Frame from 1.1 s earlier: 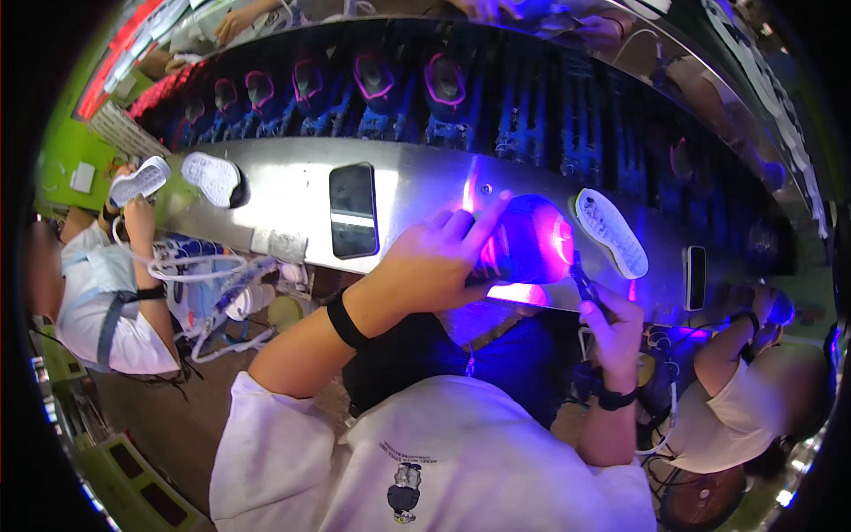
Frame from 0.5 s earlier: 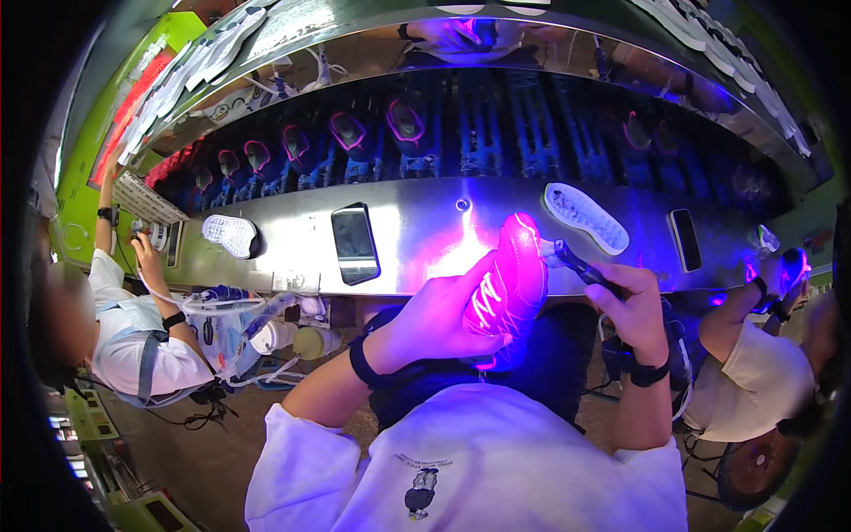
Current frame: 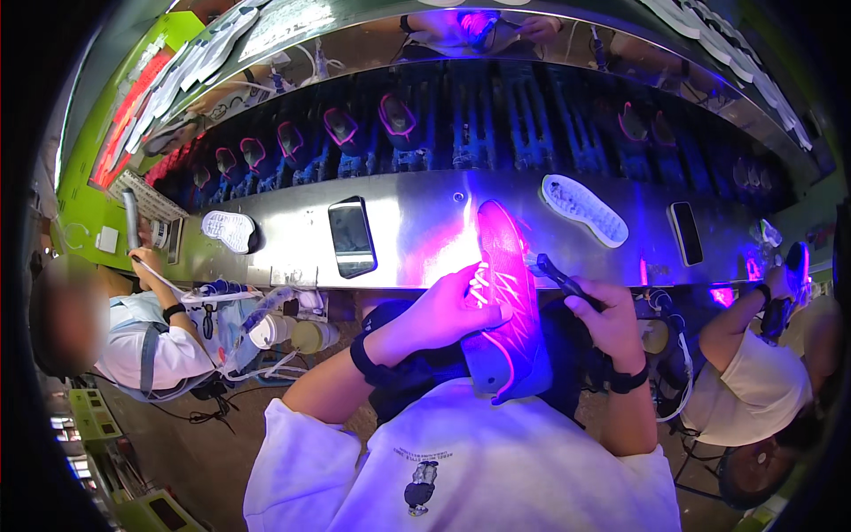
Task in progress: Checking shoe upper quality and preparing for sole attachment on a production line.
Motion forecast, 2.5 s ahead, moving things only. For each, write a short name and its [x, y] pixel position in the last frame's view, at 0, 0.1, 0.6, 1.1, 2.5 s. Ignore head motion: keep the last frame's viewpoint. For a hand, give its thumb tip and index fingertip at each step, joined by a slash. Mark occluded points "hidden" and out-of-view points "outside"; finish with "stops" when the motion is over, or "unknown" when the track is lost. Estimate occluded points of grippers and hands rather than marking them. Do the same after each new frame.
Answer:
dark shoe upper with pink trim: [507, 306] [505, 309] [496, 297] [497, 282] [485, 271]
black handheld UV light tool: [564, 281] [563, 291] [570, 313] [601, 324] [547, 255]
left hand: [508, 314]/[505, 271] [505, 309]/[504, 276] [492, 284]/[487, 257] [484, 254]/[486, 246] [466, 278]/[482, 242]
right hand: [568, 303]/[567, 283] [565, 312]/[565, 294] [575, 327]/[572, 307] [599, 344]/[600, 325] [547, 277]/[551, 260]

